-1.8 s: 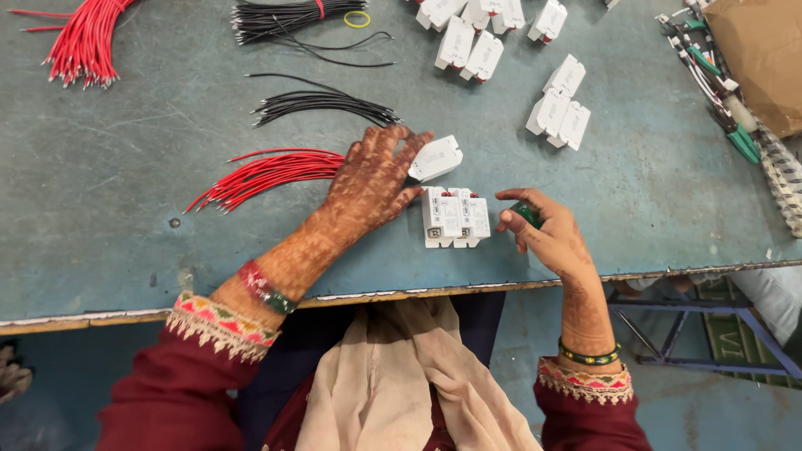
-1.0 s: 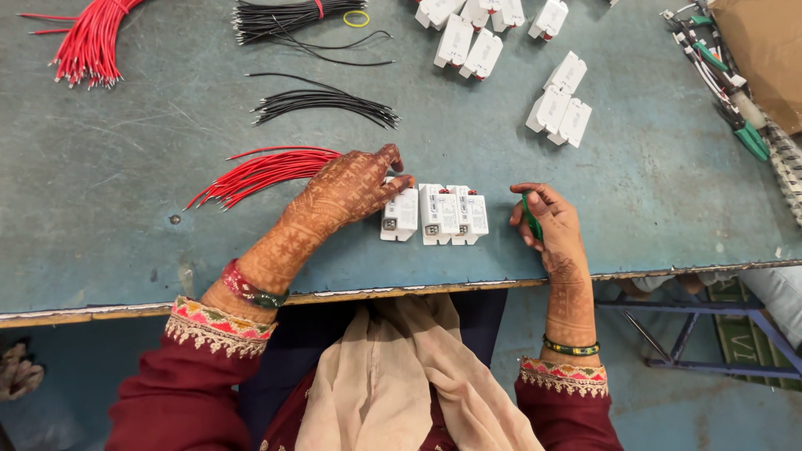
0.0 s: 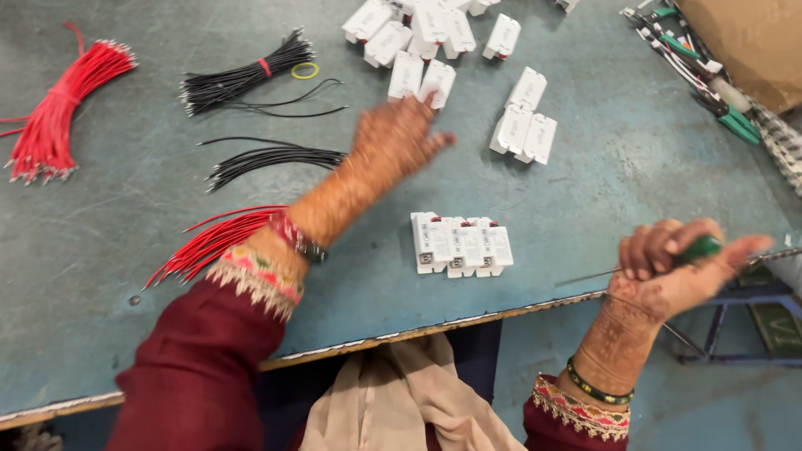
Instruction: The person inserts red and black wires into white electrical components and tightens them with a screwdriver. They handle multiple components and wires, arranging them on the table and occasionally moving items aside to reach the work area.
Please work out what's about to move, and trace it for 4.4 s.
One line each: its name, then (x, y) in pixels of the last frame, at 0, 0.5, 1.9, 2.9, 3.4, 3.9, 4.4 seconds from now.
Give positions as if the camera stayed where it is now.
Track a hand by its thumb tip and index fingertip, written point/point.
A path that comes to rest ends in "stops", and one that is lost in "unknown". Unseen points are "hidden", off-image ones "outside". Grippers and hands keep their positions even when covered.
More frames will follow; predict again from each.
green-handled screwdriver: (652, 259) (600, 243) (599, 251) (504, 237) (558, 232) (547, 244) (493, 223)
white electrical component: (430, 242) (430, 242) (430, 242) (450, 233) (438, 241) stops
white electrical component: (494, 247) (494, 247) (494, 247) (491, 261) (484, 270) stops
white electrical component: (405, 76) (405, 70) (360, 233) (386, 198) (378, 218) stops
white electrical component: (436, 84) (432, 88) (392, 243) (421, 220) (407, 231) stops
left hand: (459, 141)/(437, 80) (446, 109)/(410, 34) (418, 223)/(379, 218) (435, 257)/(450, 199) (388, 225)/(388, 176) (312, 211)/(311, 194) (336, 236)/(336, 224)
right hand: (745, 249)/(667, 256) (667, 220)/(614, 240) (668, 242)/(615, 253) (468, 265)/(483, 216) (533, 232)/(537, 219) (650, 220)/(572, 257) (584, 190)/(517, 236)

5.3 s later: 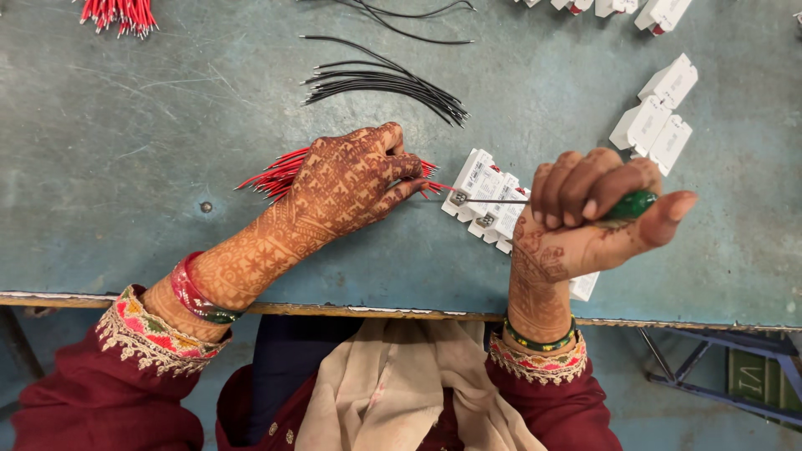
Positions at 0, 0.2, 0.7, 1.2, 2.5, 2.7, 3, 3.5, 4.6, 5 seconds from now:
green-handled screwdriver: (570, 203) (575, 196) (578, 198) (571, 199) (550, 191) (549, 191) (551, 191) (548, 189) (614, 227) (583, 227)
single red wire: (407, 175) (405, 176) (409, 177) (408, 178) (414, 185) (416, 185) (417, 185) hidden (393, 149) (393, 149)
left hand: (419, 189)/(406, 178) (421, 190)/(408, 179) (418, 193)/(408, 183) (420, 194)/(410, 182) (420, 192)/(415, 184) (419, 192)/(416, 186) (417, 211)/(419, 180) (436, 199)/(445, 178) (405, 189)/(409, 169) (426, 214)/(438, 195)
right hand: (703, 206)/(598, 217) (716, 192)/(622, 192) (718, 190)/(629, 192) (713, 188)/(624, 188) (658, 175)/(579, 188) (649, 172)/(574, 183) (649, 169)/(574, 186) (649, 168)/(577, 184) (763, 234)/(663, 232) (697, 236)/(617, 230)

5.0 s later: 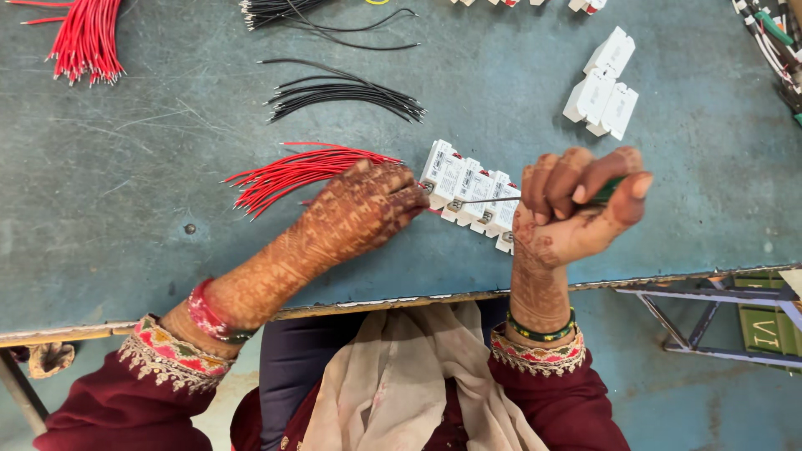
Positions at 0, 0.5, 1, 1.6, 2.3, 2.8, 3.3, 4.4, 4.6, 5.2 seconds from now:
green-handled screwdriver: (551, 197) (550, 195) (560, 208) (547, 209) (545, 202) (557, 175) (619, 221) (592, 226) (584, 223) (577, 222)
single red wire: (376, 200) (397, 199) (389, 204) (376, 213) (387, 211) (381, 189) stops
single red wire: hidden hidden hidden hidden hidden hidden (363, 145) (417, 216) stops
left hand: (409, 213)/(417, 193) (432, 209)/(431, 200) (421, 222)/(423, 204) (432, 227)/(433, 210) (434, 216)/(435, 198) (395, 186)/(392, 177) (383, 154)/(385, 138) (450, 223)/(452, 206) stops
right hand: (653, 185)/(584, 195) (663, 171)/(584, 193) (679, 189)/(608, 200) (681, 190)/(597, 191) (664, 179)/(589, 187) (688, 152)/(603, 167) (773, 217)/(675, 220) (724, 224)/(638, 224) (717, 220)/(632, 222) (703, 218)/(621, 216)

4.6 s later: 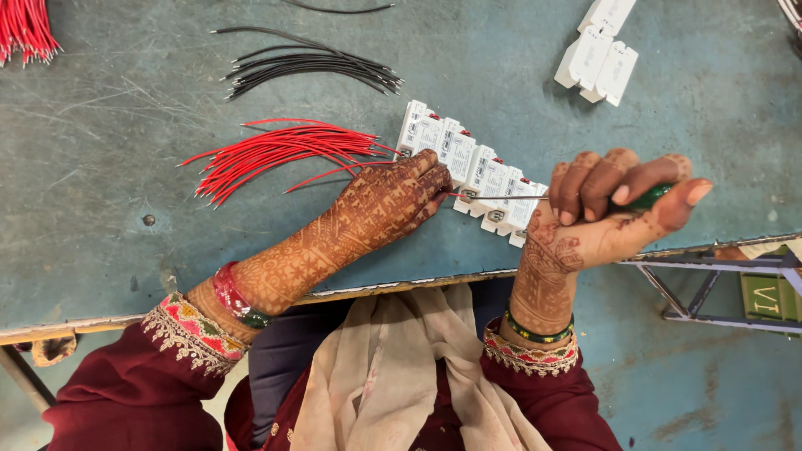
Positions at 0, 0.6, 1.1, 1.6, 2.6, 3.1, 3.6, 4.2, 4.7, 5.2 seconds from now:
green-handled screwdriver: (576, 198) (568, 197) (553, 184) (550, 185) (606, 225) (593, 219) (583, 212) (573, 215) (574, 212) (581, 207)
single red wire: hidden hidden hidden hidden (280, 82) (396, 210) (390, 209) (395, 211) (399, 200) (401, 205)
left hand: (440, 204)/(441, 183) (441, 203)/(442, 183) (445, 196)/(447, 179) (443, 202)/(452, 183) (302, 93)/(300, 96) (459, 225)/(459, 214) (451, 219)/(447, 204) (459, 219)/(452, 206) (465, 207)/(456, 196) (477, 210)/(468, 199)
right hand: (718, 191)/(628, 195) (702, 190)/(615, 190) (650, 167)/(580, 179) (643, 172)/(573, 179) (751, 226)/(652, 226) (726, 220)/(639, 218) (699, 207)/(621, 207) (676, 211)/(597, 217) (677, 210)/(604, 214) (688, 199)/(612, 206)

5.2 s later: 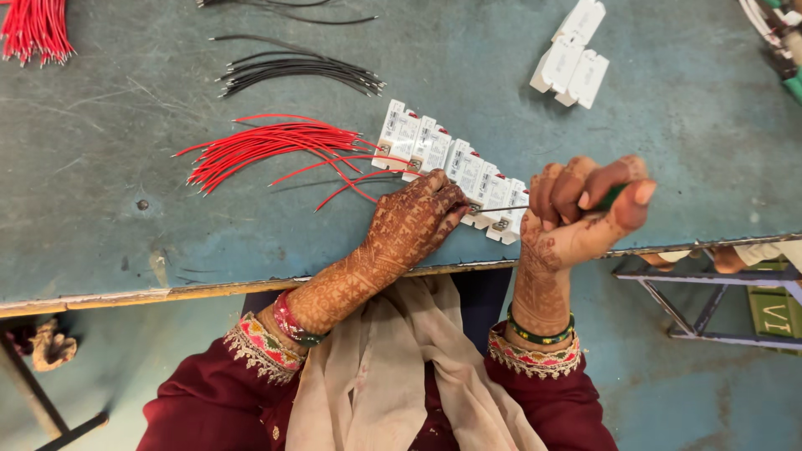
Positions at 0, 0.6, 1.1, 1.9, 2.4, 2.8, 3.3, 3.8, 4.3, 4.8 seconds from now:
green-handled screwdriver: (558, 203) (561, 202) (578, 214) (610, 272) (601, 252) (610, 251) (603, 250) (590, 244) (589, 251) (615, 240)
single red wire: (388, 204) (392, 203) (412, 173) stops
single red wire: hidden hidden hidden hidden (306, 118) (409, 231) (409, 234) (414, 238) (415, 236) (456, 226)
left hand: (464, 212)/(456, 202) (464, 211)/(460, 201) (377, 177)/(374, 147) (307, 145)/(309, 132) (344, 154)/(348, 136) (469, 236)/(470, 224) (471, 236)/(473, 226) (473, 242)/(477, 224) (478, 253)/(483, 230) (470, 228)/(466, 202)
right hand: (655, 190)/(589, 202) (664, 193)/(597, 204) (686, 222)/(617, 218) (729, 285)/(652, 282) (721, 267)/(640, 265) (727, 265)/(649, 262) (727, 264)/(649, 258) (683, 256)/(614, 254) (691, 267)/(620, 262) (723, 267)/(657, 260)

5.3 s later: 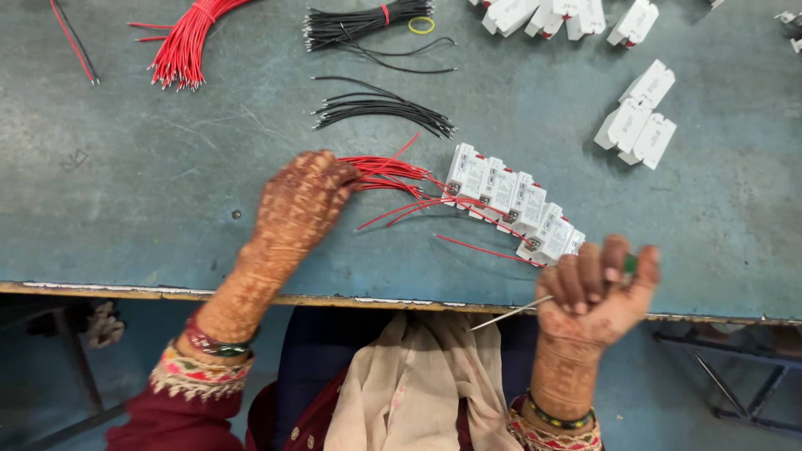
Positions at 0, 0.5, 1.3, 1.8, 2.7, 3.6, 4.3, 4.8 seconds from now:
green-handled screwdriver: (570, 291) (508, 276) (502, 276) (506, 279) (510, 277) (564, 175) (557, 182) (555, 178)
loose bunch of red wires: (357, 170) (358, 171) (220, 139) (202, 149) stops
small bunch of black wires: (388, 96) (388, 96) (388, 96) (387, 96) (423, 179) (408, 203) (415, 183) (418, 173)
left hand: (353, 190)/(352, 176) (377, 202)/(378, 142) (260, 128)/(258, 100) (431, 106)/(431, 91) (446, 189)/(444, 171) (435, 217)/(438, 204) (434, 196)/(439, 183) (440, 185)/(445, 167)
right hand: (659, 248)/(613, 287) (561, 221)/(536, 254) (553, 223)/(529, 257) (556, 226)/(531, 258) (564, 219)/(538, 253) (688, 132)/(607, 170) (687, 139)/(602, 172) (694, 150)/(604, 170)

